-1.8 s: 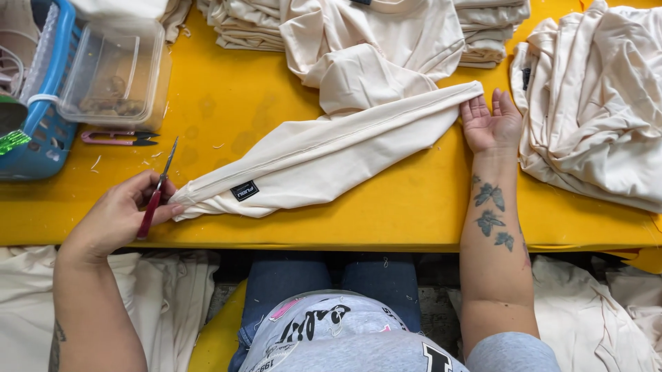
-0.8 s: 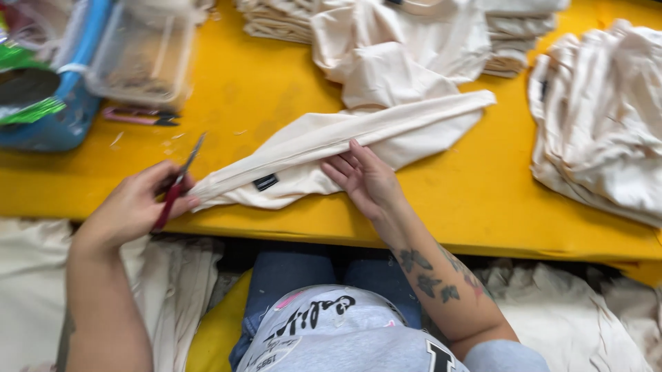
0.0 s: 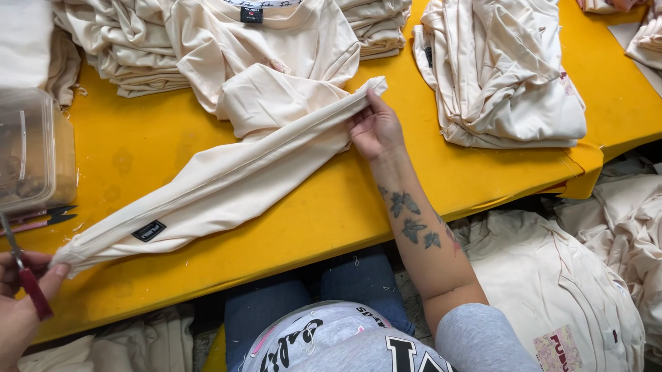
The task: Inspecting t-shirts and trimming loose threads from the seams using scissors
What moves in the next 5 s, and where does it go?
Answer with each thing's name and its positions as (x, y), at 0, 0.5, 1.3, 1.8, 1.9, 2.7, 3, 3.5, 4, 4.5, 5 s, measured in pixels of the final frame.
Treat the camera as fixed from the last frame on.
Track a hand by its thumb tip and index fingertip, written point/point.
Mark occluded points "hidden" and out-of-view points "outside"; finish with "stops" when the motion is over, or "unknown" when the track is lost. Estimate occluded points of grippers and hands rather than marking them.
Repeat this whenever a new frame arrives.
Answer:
cream FUBU t-shirt: (264, 124) (253, 123) (256, 127) (257, 132) (257, 132) (258, 131) (256, 132) (263, 125) (259, 120) (267, 119) (348, 160)
red-handled scissors: (23, 267) (96, 244) (275, 188) (276, 192) (278, 193) (276, 196) (190, 187) (69, 234) (34, 253) (9, 276) (75, 244)
right hand: (368, 90)/(364, 88) (358, 113)/(358, 99) (312, 165)/(311, 147) (317, 165)/(312, 149) (316, 167)/(312, 151) (318, 165)/(314, 152) (355, 145)/(351, 137) (388, 109)/(379, 100) (382, 110)/(373, 103) (386, 108)/(378, 103) (565, 155)/(563, 158)

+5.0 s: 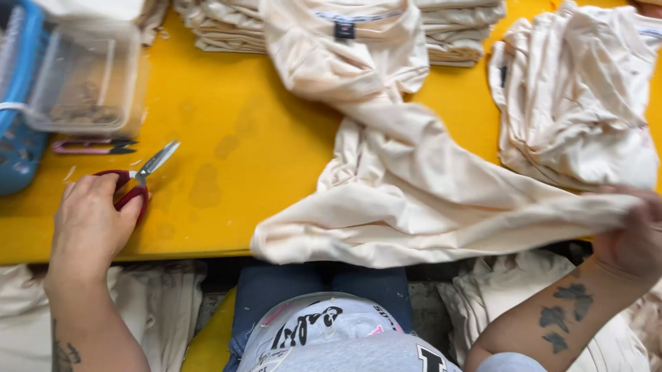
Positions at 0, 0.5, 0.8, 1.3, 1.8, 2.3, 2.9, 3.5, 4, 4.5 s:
cream FUBU t-shirt: (393, 160) (391, 172) (378, 166) (361, 150) (360, 153) (364, 151) stops
red-handled scissors: (137, 178) (181, 167) (181, 167) (181, 167) (181, 167) (181, 167) (181, 167) (222, 176) (273, 184) (215, 173)
left hand: (137, 196)/(121, 182) (233, 151)/(225, 131) (324, 146)/(329, 120) (294, 102)/(296, 95) (270, 94)/(271, 84) (285, 105)/(279, 76) (226, 157)/(220, 141) (176, 183)/(174, 171) (273, 207)/(277, 196) (204, 198)/(191, 178)
right hand: (629, 205)/(624, 209) (661, 298)/outside (536, 177)/(563, 153) (365, 150)/(374, 133) (397, 146)/(384, 148) (342, 171)/(335, 183) (333, 168)/(330, 162) (326, 180)/(329, 160) (331, 180)/(335, 159) (328, 181)/(339, 158)

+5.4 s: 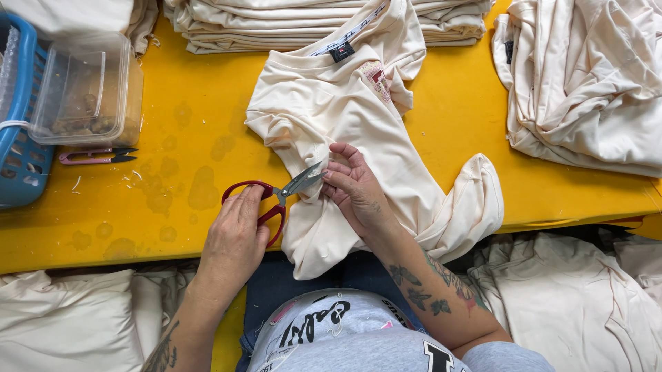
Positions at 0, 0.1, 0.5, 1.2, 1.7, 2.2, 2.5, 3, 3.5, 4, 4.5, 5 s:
cream FUBU t-shirt: (357, 139) (356, 140) (356, 140) (356, 140) (355, 150) (352, 147) (337, 181) (347, 179) (336, 178) (329, 178) (324, 180) (324, 182)
red-handled scissors: (275, 196) (275, 197) (274, 196) (274, 198) (187, 164) (173, 172) (173, 172) (173, 172) (173, 172) (173, 172) (180, 169) (283, 189)
left hand: (258, 223)/(263, 184) (257, 223)/(262, 186) (258, 223)/(262, 188) (257, 224)/(262, 190) (190, 181)/(167, 166) (315, 189)/(309, 167) (308, 123)/(305, 104) (290, 160)/(287, 145) (272, 154)/(277, 141) (214, 161)/(206, 143) (176, 189)/(162, 181) (267, 211)/(269, 175)
right hand: (324, 176)/(333, 148) (323, 177)/(332, 147) (321, 177)/(331, 148) (323, 176)/(331, 145) (376, 112)/(376, 96) (411, 26)/(401, 32) (319, 129)/(319, 93) (402, 117)/(392, 124) (381, 127)/(363, 125) (346, 152)/(352, 123) (340, 156)/(346, 148) (334, 161)/(340, 155)

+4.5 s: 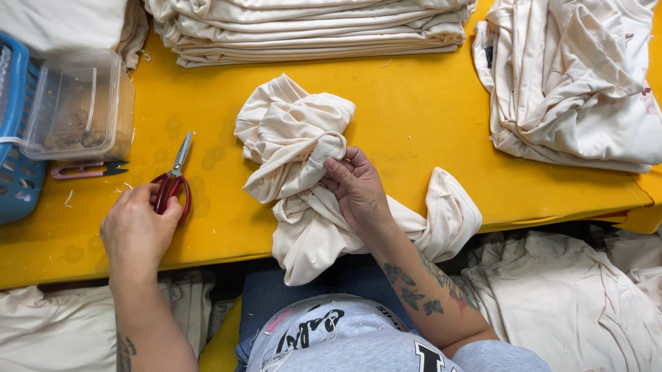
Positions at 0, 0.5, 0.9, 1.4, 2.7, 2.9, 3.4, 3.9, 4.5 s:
cream FUBU t-shirt: (316, 186) (316, 188) (315, 187) (316, 187) (339, 182) (343, 182) (371, 161) (348, 131) (335, 178)
red-handled scissors: (174, 179) (275, 196) (277, 193) (275, 195) (137, 198) stops
left hand: (171, 199)/(157, 191) (260, 217)/(261, 182) (261, 210)/(262, 181) (263, 217)/(260, 188) unknown

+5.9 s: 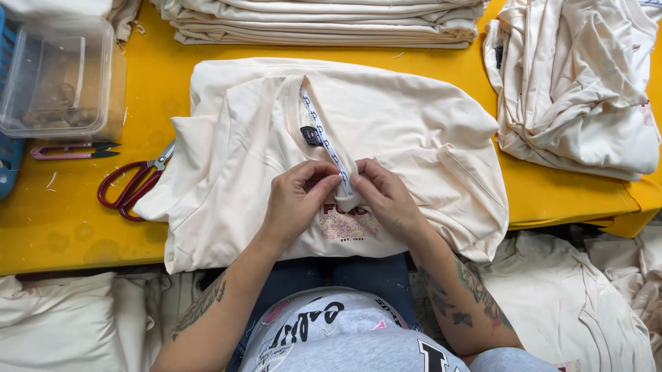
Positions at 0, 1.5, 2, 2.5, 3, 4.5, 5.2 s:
pink thread snips: (74, 151) (152, 208) (326, 197) (333, 196) (336, 196) (307, 201) (336, 200)
left hand: (340, 178)/(339, 172) (143, 185)/(127, 162) (331, 208)/(331, 180) (335, 205)/(336, 180) (336, 205)/(338, 182) (334, 198)/(333, 195) (339, 206)/(342, 184)
right hand: (353, 170)/(343, 174) (343, 180)/(337, 178) (344, 183)/(336, 180) (343, 183)/(336, 181) (342, 185)/(336, 181) (341, 185)/(335, 187) (350, 184)/(343, 183)

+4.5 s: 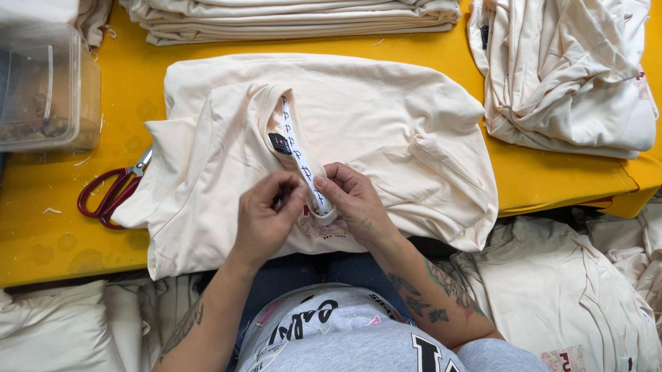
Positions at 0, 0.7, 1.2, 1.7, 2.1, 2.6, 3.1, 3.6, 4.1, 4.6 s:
pink thread snips: (281, 198) (311, 196) (302, 191) (316, 194) (305, 188) (318, 198) (288, 208) (294, 214) (284, 211) (300, 214)
left hand: (308, 193)/(307, 191) (314, 202)/(316, 179) (311, 195)/(311, 171) (318, 199)/(318, 178) (311, 194)/(314, 170) (318, 204)/(322, 183) (311, 205)/(307, 182) (311, 201)/(311, 198) stops
right hand: (316, 179)/(313, 182) (329, 178)/(323, 177) (330, 177)/(324, 179) (331, 178)/(325, 178) (331, 178)/(325, 178) (330, 178)/(326, 178) (328, 179)/(324, 179) (314, 184)/(316, 186) (321, 174)/(321, 178) (316, 180)/(318, 181)

